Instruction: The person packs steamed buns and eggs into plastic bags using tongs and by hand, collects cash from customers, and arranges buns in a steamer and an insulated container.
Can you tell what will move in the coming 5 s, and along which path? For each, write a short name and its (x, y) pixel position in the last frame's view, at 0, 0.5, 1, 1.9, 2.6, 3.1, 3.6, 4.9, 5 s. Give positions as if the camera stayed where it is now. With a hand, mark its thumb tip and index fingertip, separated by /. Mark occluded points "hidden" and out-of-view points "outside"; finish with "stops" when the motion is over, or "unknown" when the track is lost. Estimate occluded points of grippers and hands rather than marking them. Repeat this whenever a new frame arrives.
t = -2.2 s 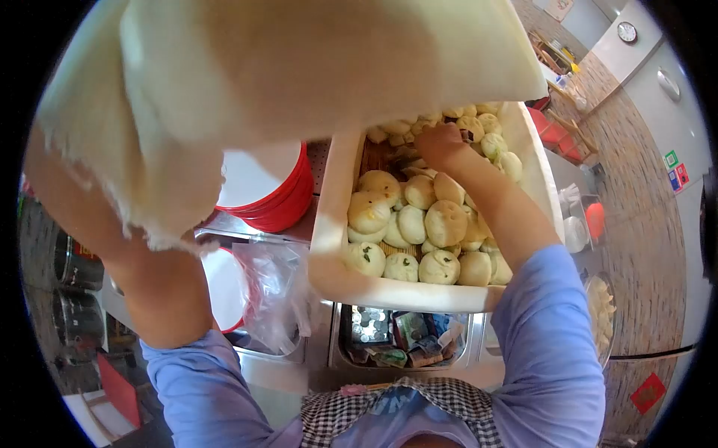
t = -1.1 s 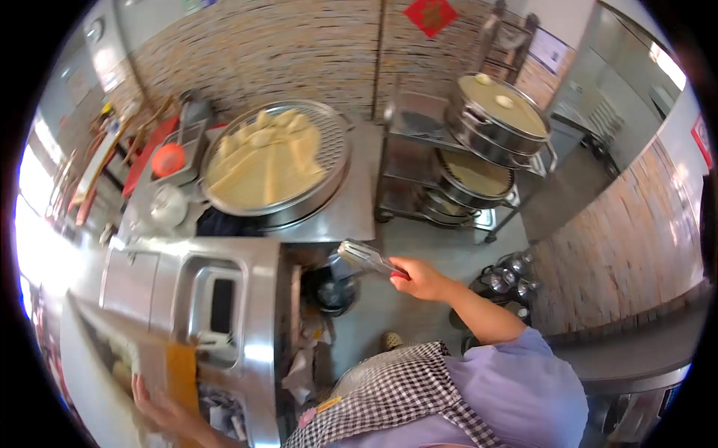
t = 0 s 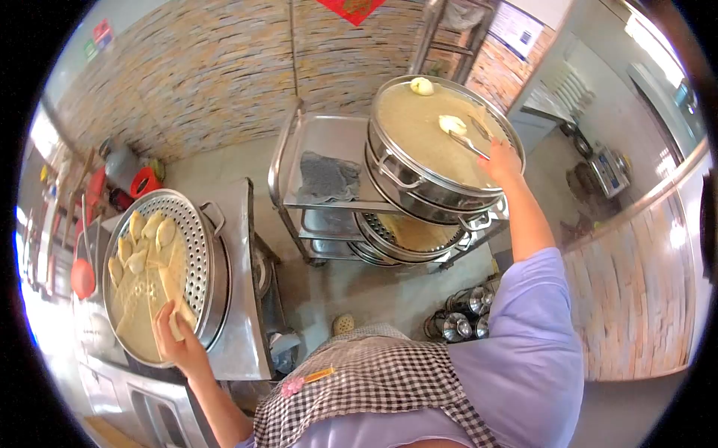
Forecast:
metal tongs with red grips: (473, 139) (493, 142) (296, 231) hidden hidden hidden hidden (334, 138) (236, 240)
oblong steamed bun: (452, 124) (479, 117) (227, 194) hidden hidden hidden hidden hidden hidden
round steamed bun: (422, 86) (422, 86) (422, 86) (422, 86) (422, 86) (422, 86) (422, 86) (312, 71) (188, 162)
left hand: (175, 317)/(169, 305) outside unknown
right hand: (482, 163)/(495, 141) (478, 136)/(473, 140) (296, 231)/(293, 228) unknown

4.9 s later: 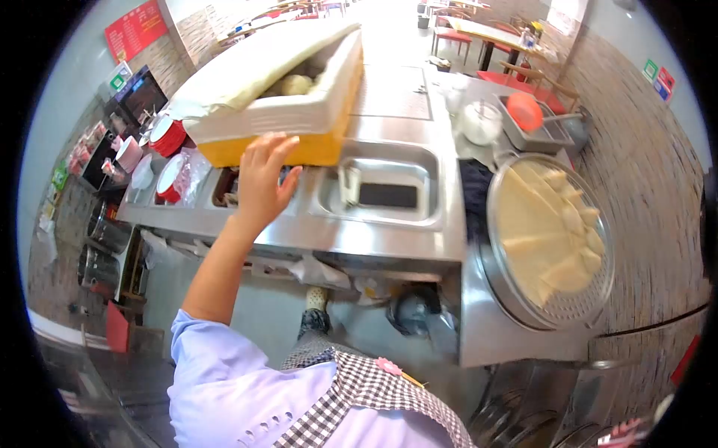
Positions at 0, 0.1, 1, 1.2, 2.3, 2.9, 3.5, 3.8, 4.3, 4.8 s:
cream padded cloth lid: (258, 65) (258, 65) (207, 39) (212, 44) hidden hidden hidden hidden hidden (191, 48)
metal tongs with red grips: (630, 430) (621, 396) (305, 40) (309, 39) (305, 45) (282, 79) (285, 62) (283, 70) (289, 65) (292, 56)
round steamed bun: hidden (666, 354) (290, 41) (295, 41) hidden hidden hidden hidden hidden hidden
crescent-shaped dumpling: hidden hidden (280, 89) (280, 89) (280, 89) (280, 89) (280, 89) (280, 89) (280, 89) (285, 71)
left hand: (294, 167)/(296, 139) (255, 129)/(253, 98) (150, 65)/(156, 57) (152, 68)/(146, 68) unknown
right hand: (631, 432)/(634, 420) (629, 395)/(630, 378) (304, 39)/(309, 50) (308, 39)/(315, 47) (307, 50)/(315, 37) (291, 77)/(292, 69) (289, 62)/(298, 61) (292, 67)/(293, 60) (295, 63)/(290, 62) (302, 55)/(295, 49)

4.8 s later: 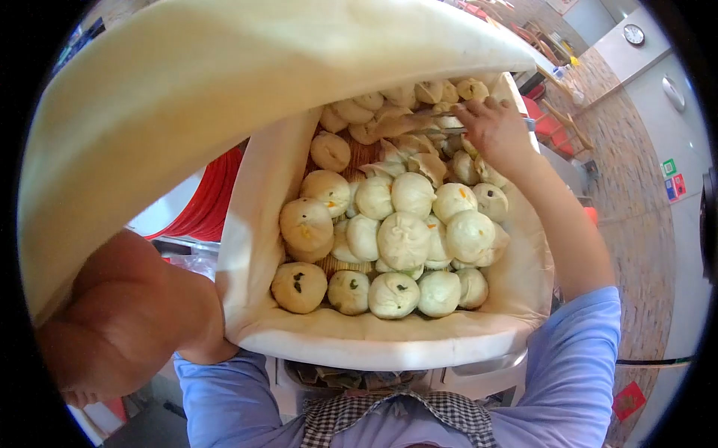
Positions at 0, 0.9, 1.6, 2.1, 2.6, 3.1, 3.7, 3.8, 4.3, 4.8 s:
cream padded cloth lid: (230, 73) (184, 97) (170, 123) (161, 126) (171, 114) (183, 110) (197, 102) (191, 107) (174, 111) (152, 79)
metal tongs with red grips: (443, 116) (374, 145) (401, 132) (454, 115) (353, 159) (474, 92) (432, 102) (429, 104) (406, 114) (413, 133)
small round bun: (330, 151) (330, 151) (352, 149) (349, 149) (349, 149) (349, 149) (349, 149) (349, 149) (349, 149) hidden
right hand: (470, 134)/(457, 108) (405, 167)/(409, 140) (424, 149)/(419, 117) (437, 105)/(442, 109) (373, 176)/(386, 146) (457, 98)/(468, 93) (437, 107)/(453, 99) (438, 105)/(453, 100) (425, 126)/(427, 124) (433, 161)/(448, 139)

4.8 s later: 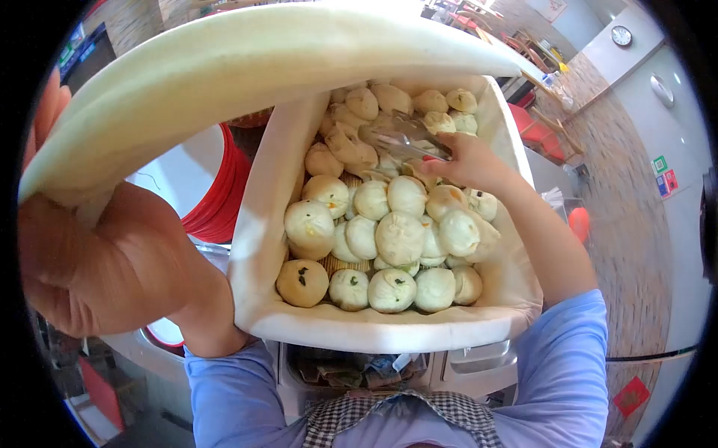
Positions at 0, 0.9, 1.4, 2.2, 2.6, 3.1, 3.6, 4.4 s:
cream padded cloth lid: (241, 67) (208, 77) (217, 73) (473, 95) (575, 165) (523, 117) (548, 168) (518, 189)
metal tongs with red grips: (406, 139) (427, 79) (373, 109) (616, 358) (610, 338) (557, 294) (551, 356) (548, 259)
right hand: (424, 163)/(438, 143) (430, 94)/(436, 77) (412, 108)/(384, 84) (604, 365)/(602, 366) (600, 349)/(599, 344) (551, 321)/(566, 297) (543, 372)/(553, 358) (560, 286)/(575, 242)

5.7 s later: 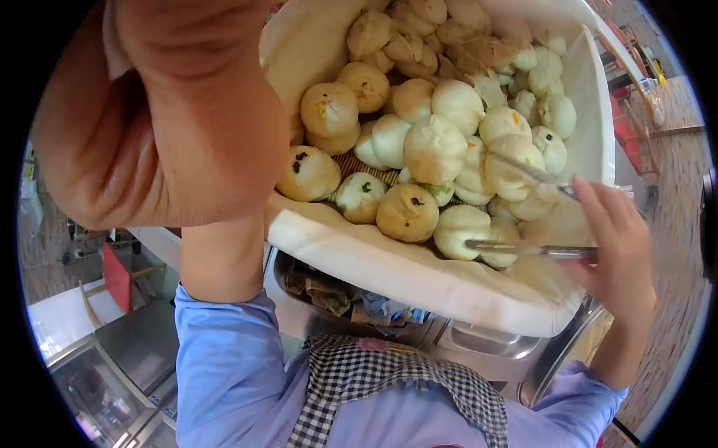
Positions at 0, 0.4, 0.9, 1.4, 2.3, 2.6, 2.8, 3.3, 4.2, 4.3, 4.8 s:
metal tongs with red grips: (544, 215) (453, 210) (405, 198) (520, 247) (551, 263) (552, 250) (577, 203) (577, 215) (575, 207) (524, 223) (539, 187)
bun with orange fleck: (514, 167) (514, 167) (514, 167) (514, 167) (514, 167) (495, 191) (506, 150) (524, 167) stops
right hand: (569, 257)/(581, 176) (503, 228)/(492, 186) (461, 214)/(448, 163) (559, 276)/(552, 214) (588, 284)/(585, 243) (590, 281)/(586, 225) (603, 251)/(608, 190) (602, 264)/(615, 194) (603, 258)/(604, 176) (578, 260)/(567, 185) (577, 222)/(573, 167)

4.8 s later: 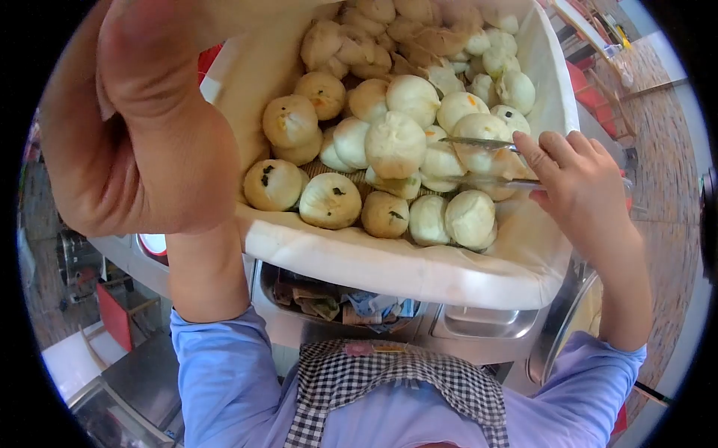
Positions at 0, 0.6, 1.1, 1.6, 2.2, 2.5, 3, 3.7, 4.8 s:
cream padded cloth lid: (252, 11) (261, 5) (243, 1) (217, 23) outside outside (241, 5) outside outside
metal tongs with red grips: (499, 162) (443, 146) (408, 91) (428, 166) (416, 180) (386, 154) (404, 150) (532, 138) (524, 165)
large pleated bun: (395, 144) (390, 145) (348, 98) stops
green-stained bun: (395, 184) (395, 184) (395, 184) (395, 184) (392, 183) (321, 153) (278, 189) stops
right hand: (545, 191)/(529, 137) (494, 166)/(470, 106) (473, 130)/(453, 65) (488, 190)/(468, 128) (470, 189)/(465, 178) (466, 193)/(449, 143) (466, 181)/(444, 113) (565, 183)/(562, 105) (566, 216)/(561, 131)

